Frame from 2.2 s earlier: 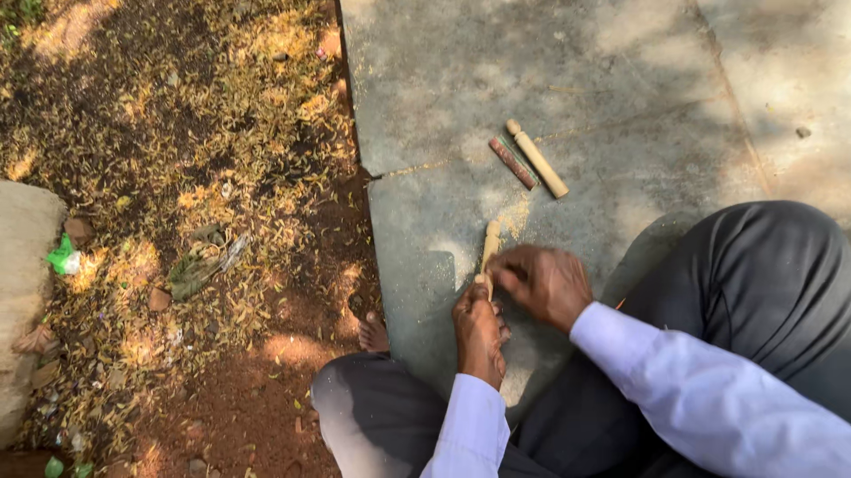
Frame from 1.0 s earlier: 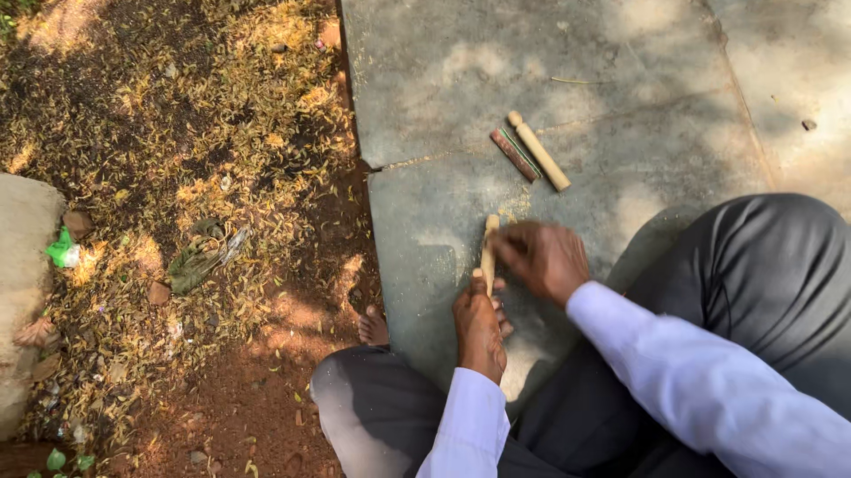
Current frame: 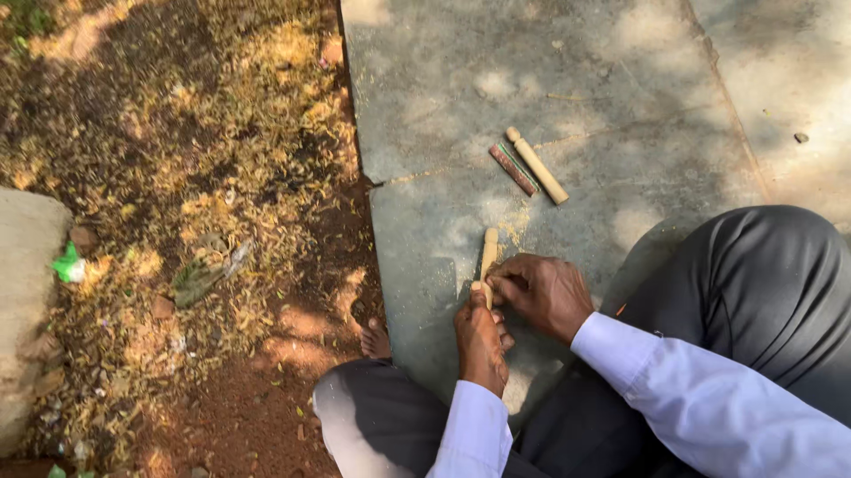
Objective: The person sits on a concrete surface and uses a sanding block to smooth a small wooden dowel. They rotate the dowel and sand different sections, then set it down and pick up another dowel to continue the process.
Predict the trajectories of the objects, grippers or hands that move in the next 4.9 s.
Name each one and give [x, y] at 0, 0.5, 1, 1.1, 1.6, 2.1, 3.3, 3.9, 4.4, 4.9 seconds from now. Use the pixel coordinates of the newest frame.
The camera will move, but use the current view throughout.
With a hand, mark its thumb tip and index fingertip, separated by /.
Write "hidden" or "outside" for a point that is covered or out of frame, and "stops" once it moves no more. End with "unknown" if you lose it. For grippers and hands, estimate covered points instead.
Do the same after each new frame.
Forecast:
right hand: [490, 268]/[490, 260] [496, 259]/[493, 254] [496, 253]/[495, 248] [491, 259]/[490, 255] [492, 261]/[501, 267] [496, 252]/[497, 247] [489, 263]/[490, 261] [493, 256]/[495, 253] [490, 257]/[492, 251] [490, 268]/[486, 262]

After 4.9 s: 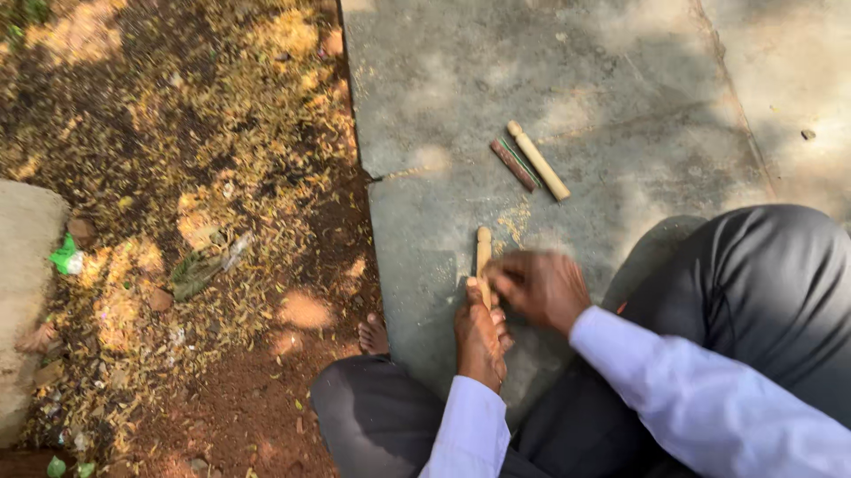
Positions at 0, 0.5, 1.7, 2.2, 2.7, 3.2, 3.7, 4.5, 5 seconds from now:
right hand: [491, 268]/[488, 262] [497, 253]/[498, 249] [493, 255]/[496, 251] [486, 265]/[482, 258] [495, 259]/[494, 253] [493, 250]/[497, 249] [485, 242]/[488, 237] [491, 250]/[498, 250] [487, 245]/[489, 237]

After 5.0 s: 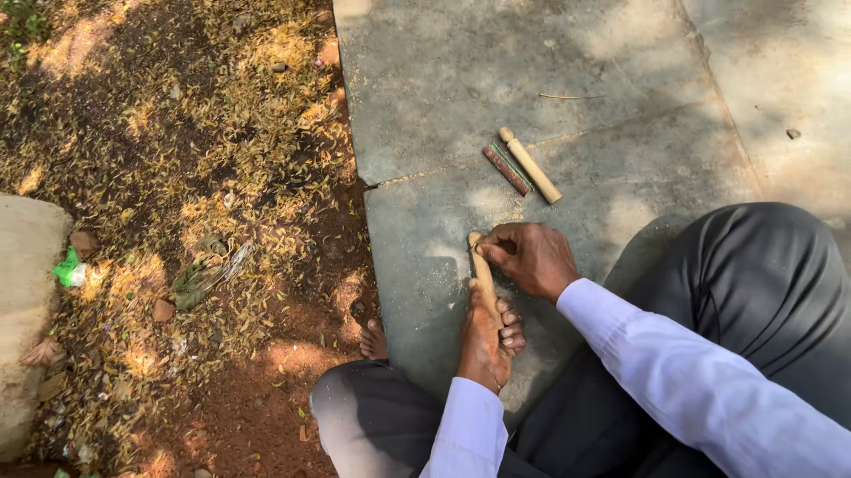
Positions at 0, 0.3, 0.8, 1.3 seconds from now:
left hand: [470, 282]/[500, 306] [466, 278]/[493, 290] [467, 279]/[490, 298] [465, 279]/[490, 297]
right hand: [484, 245]/[485, 238] [488, 255]/[491, 251] [482, 261]/[479, 254] [483, 260]/[486, 257]

